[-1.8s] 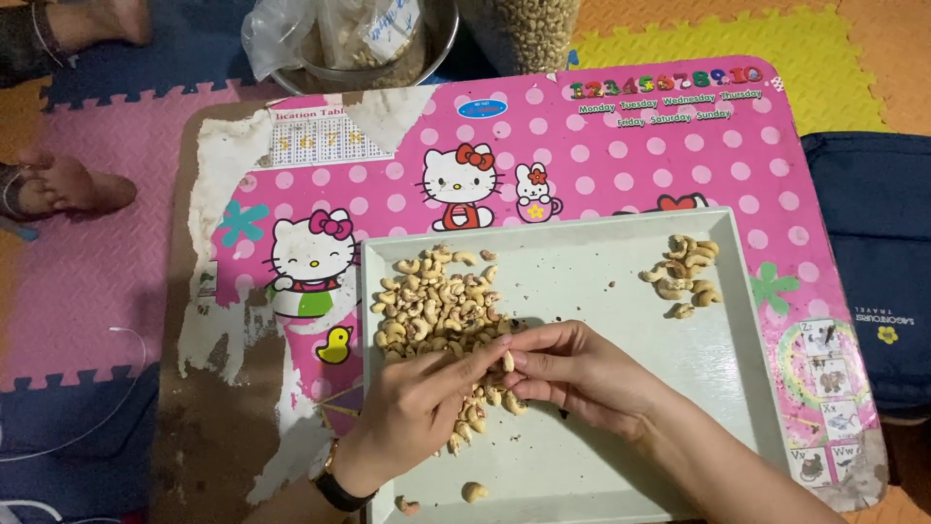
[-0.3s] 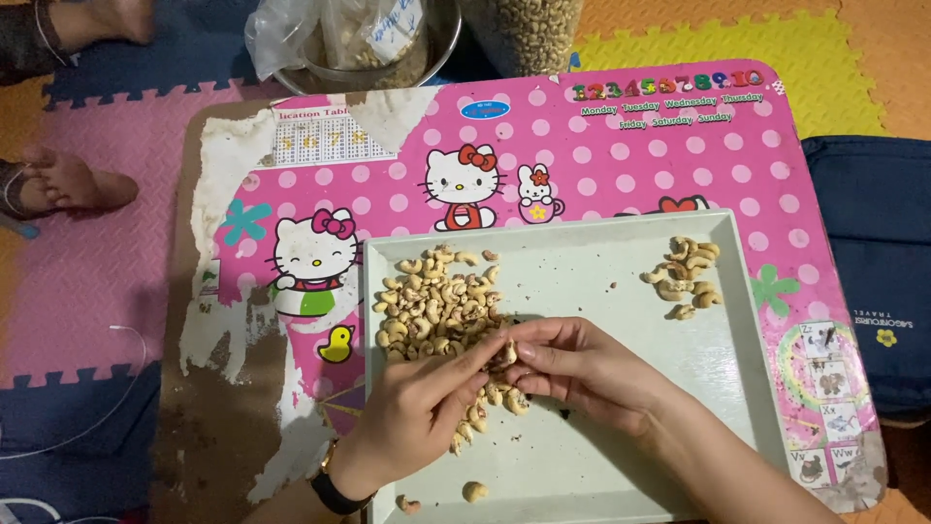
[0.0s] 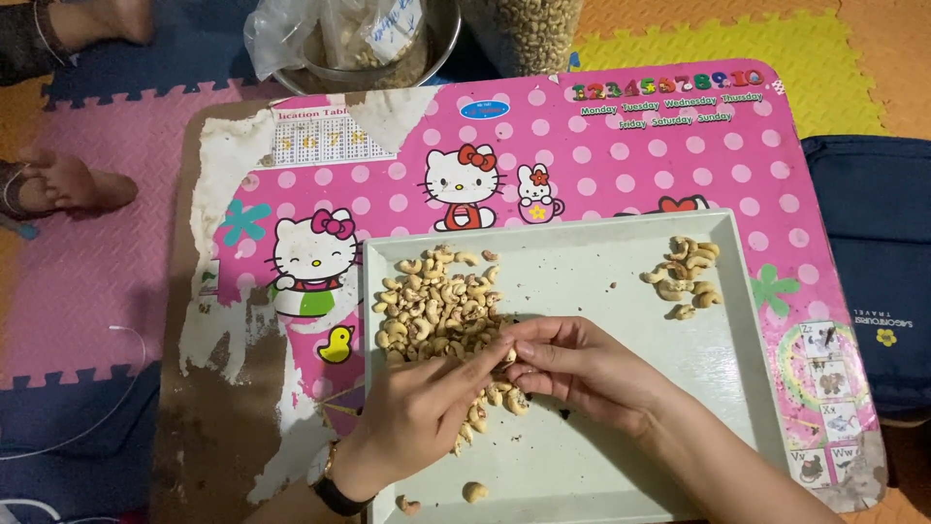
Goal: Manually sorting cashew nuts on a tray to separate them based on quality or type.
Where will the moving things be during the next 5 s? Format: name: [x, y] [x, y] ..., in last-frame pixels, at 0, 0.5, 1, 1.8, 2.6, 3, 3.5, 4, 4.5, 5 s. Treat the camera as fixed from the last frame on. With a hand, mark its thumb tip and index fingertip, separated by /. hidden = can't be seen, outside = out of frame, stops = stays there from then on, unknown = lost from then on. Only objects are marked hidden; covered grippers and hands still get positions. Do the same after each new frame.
small dark knife: hidden hidden hidden [484, 421] [429, 370] hidden hidden hidden hidden hidden
cashew nut: hidden hidden hidden hidden [478, 301] [498, 339] [499, 347] [497, 347] [494, 340] [488, 336]
left hand: [475, 379]/[505, 336] [469, 377]/[507, 341] [473, 371]/[476, 288] [499, 418]/[494, 413] [439, 375]/[452, 348] [455, 376]/[470, 324] [464, 370]/[484, 320] [459, 365]/[486, 317] [457, 351]/[488, 310] [461, 359]/[483, 306]
right hand: [523, 350]/[502, 341] [522, 353]/[502, 344] [520, 361]/[497, 338] [621, 303]/[617, 279] [486, 313]/[479, 298] [507, 351]/[488, 328] [513, 343]/[497, 336] [509, 343]/[497, 340] [510, 338]/[498, 333] [505, 348]/[489, 330]

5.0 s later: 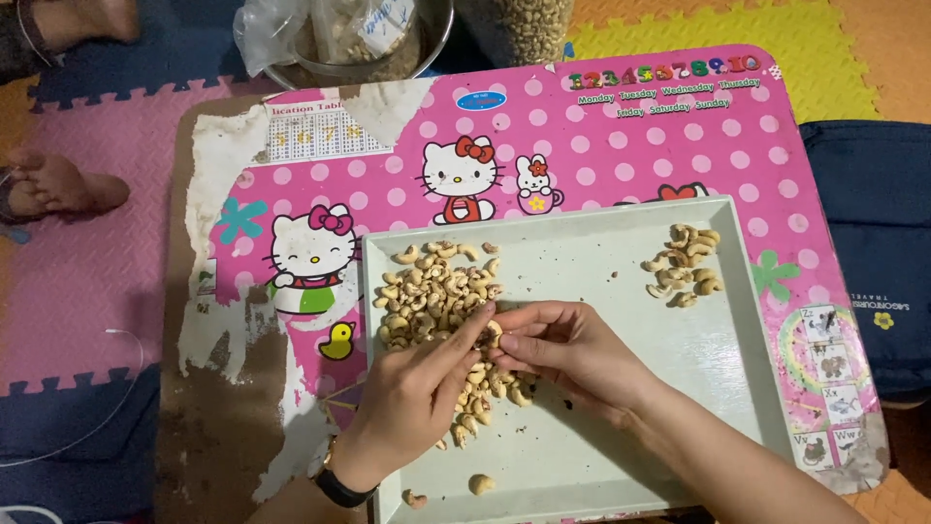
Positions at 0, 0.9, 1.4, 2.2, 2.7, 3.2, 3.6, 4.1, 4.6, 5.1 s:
left hand: [467, 357]/[488, 303] [454, 358]/[494, 310] [458, 354]/[493, 310] [450, 356]/[491, 309] [465, 358]/[495, 306] [455, 357]/[495, 312] [464, 365]/[496, 307] [448, 349]/[494, 310] [464, 360]/[497, 310] [468, 362]/[498, 310]

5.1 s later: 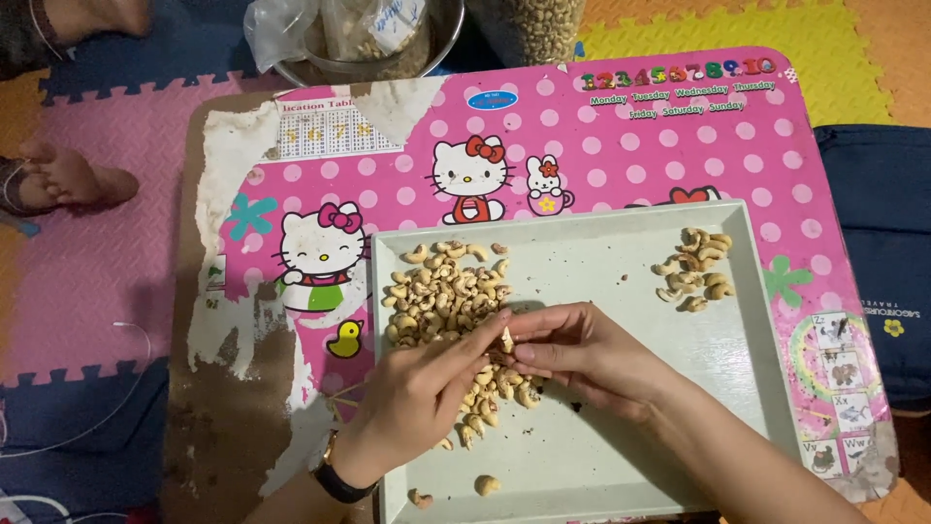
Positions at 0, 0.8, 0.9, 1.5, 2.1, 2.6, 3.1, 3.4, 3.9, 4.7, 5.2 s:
cashew nut: [506, 341] [509, 340] [508, 340] [508, 347] [508, 350] [510, 348] [506, 348] [505, 349] [506, 349] [505, 349] [489, 357]
left hand: [473, 361]/[504, 310] [476, 366]/[508, 308] [479, 367]/[509, 309] [465, 359]/[507, 317] [470, 364]/[508, 322] [470, 368]/[508, 316] [472, 368]/[507, 316] [470, 366]/[508, 320] [473, 368]/[508, 315] [461, 352]/[502, 314] [468, 367]/[467, 357]
right hand: [522, 356]/[503, 334] [521, 354]/[505, 336] [521, 353]/[505, 336] [523, 358]/[505, 339] [528, 357]/[509, 340] [528, 354]/[507, 341] [528, 358]/[507, 341] [526, 361]/[507, 343] [529, 362]/[506, 340] [526, 362]/[506, 344] [509, 398]/[492, 367]

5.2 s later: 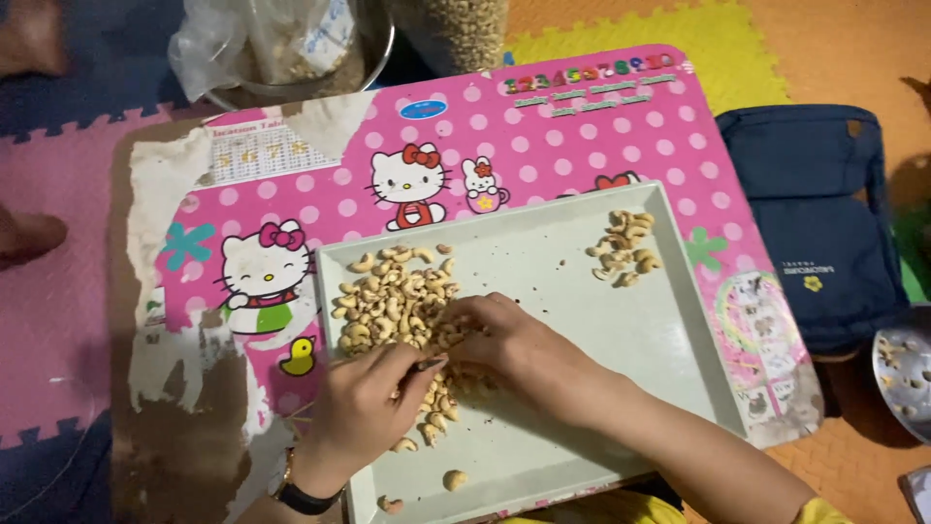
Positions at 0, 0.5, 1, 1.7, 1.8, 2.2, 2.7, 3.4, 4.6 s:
small dark knife: [426, 365] [446, 374] [471, 379] [470, 378] [448, 374] hidden hidden hidden hidden
cashew nut: [444, 354] [621, 238] hidden hidden hidden hidden hidden hidden hidden
cashew nut: hidden hidden [633, 221] [591, 239] [541, 288] [473, 339] [470, 348] [470, 345] [469, 335]
left hand: [424, 366]/[422, 356] [456, 375]/[452, 355] [462, 391]/[467, 362] [457, 392]/[469, 358] [444, 385]/[462, 342] [436, 378]/[447, 327] [425, 367]/[452, 324] stops
right hand: [467, 390]/[448, 363] [628, 248]/[627, 233] [659, 228]/[646, 209] [600, 254]/[588, 225] [559, 293]/[541, 277] [491, 338]/[474, 317] [484, 345]/[475, 331] stops

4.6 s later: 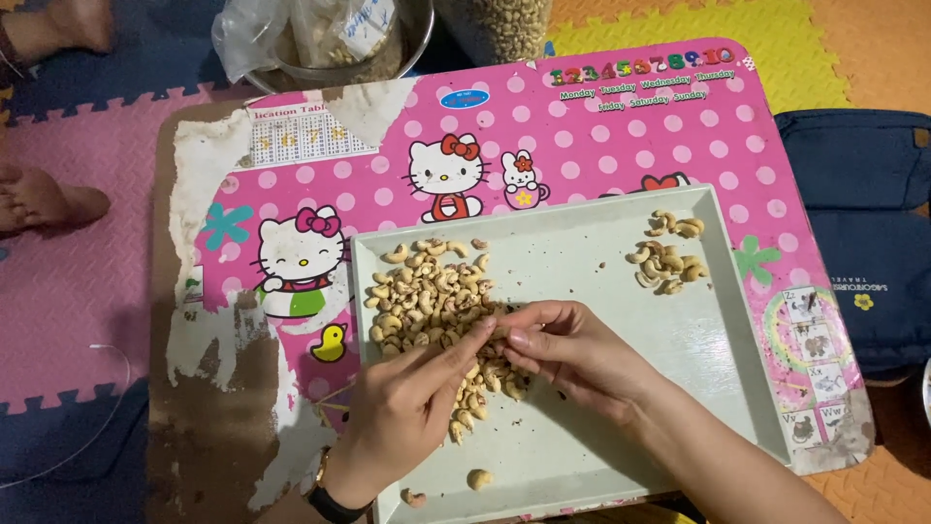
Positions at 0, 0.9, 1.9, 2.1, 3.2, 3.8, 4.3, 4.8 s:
small dark knife: hidden hidden [451, 347] [457, 355] [502, 408] [478, 360] [487, 353] hidden
cashew nut: [498, 333] [491, 334] [503, 332] [588, 276] hidden hidden hidden hidden
left hand: [457, 366]/[489, 322] [457, 364]/[480, 316] [455, 356]/[457, 327] [466, 360]/[462, 347] [503, 408]/[495, 404] [468, 374]/[479, 319] [463, 364]/[488, 317] [455, 368]/[496, 321]
right hand: [515, 339]/[504, 327] [514, 338]/[501, 329] [526, 327]/[508, 323] [600, 286]/[594, 273] [491, 251]/[485, 240] [499, 358]/[485, 337] [501, 360]/[493, 340] [505, 361]/[494, 338]

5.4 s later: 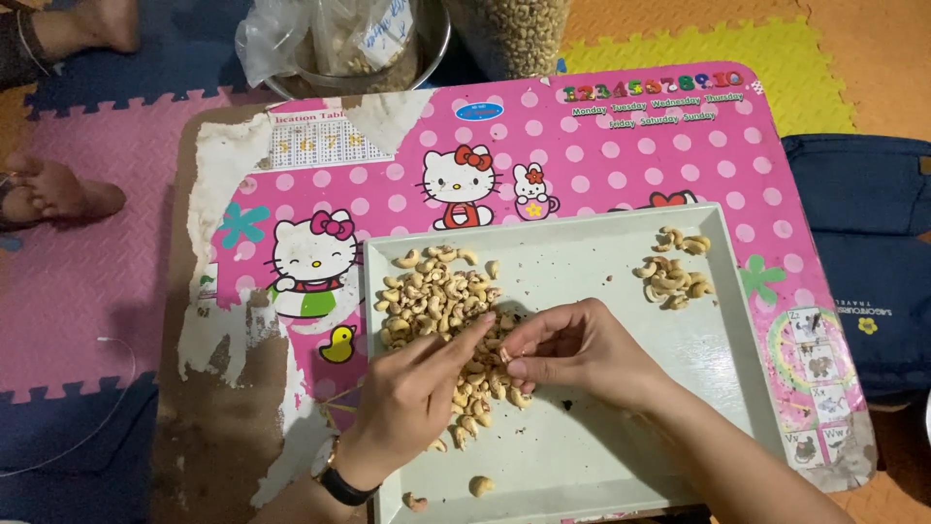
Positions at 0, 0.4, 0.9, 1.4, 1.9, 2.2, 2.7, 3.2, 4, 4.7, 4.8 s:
cashew piece with brown skin: [505, 355] [506, 345] [508, 349] [506, 352] [510, 340] [508, 341] [504, 340] [499, 351] [498, 380] [492, 368] [486, 369]
left hand: [452, 358]/[490, 318] [467, 377]/[500, 323] [455, 370]/[509, 330] [459, 361]/[498, 321] [463, 373]/[502, 323] [460, 368]/[505, 325] [463, 364]/[499, 322] [482, 368]/[481, 345] [488, 389]/[489, 395] [485, 380]/[481, 368] [484, 384]/[471, 381]
right hand: [515, 374]/[507, 358] [515, 363]/[506, 346] [514, 367]/[507, 349] [518, 373]/[508, 353] [517, 360]/[512, 342] [513, 361]/[509, 341] [514, 358]/[504, 337] [509, 364]/[500, 348] [509, 384]/[505, 373] [503, 380]/[494, 365] [500, 386]/[491, 370]

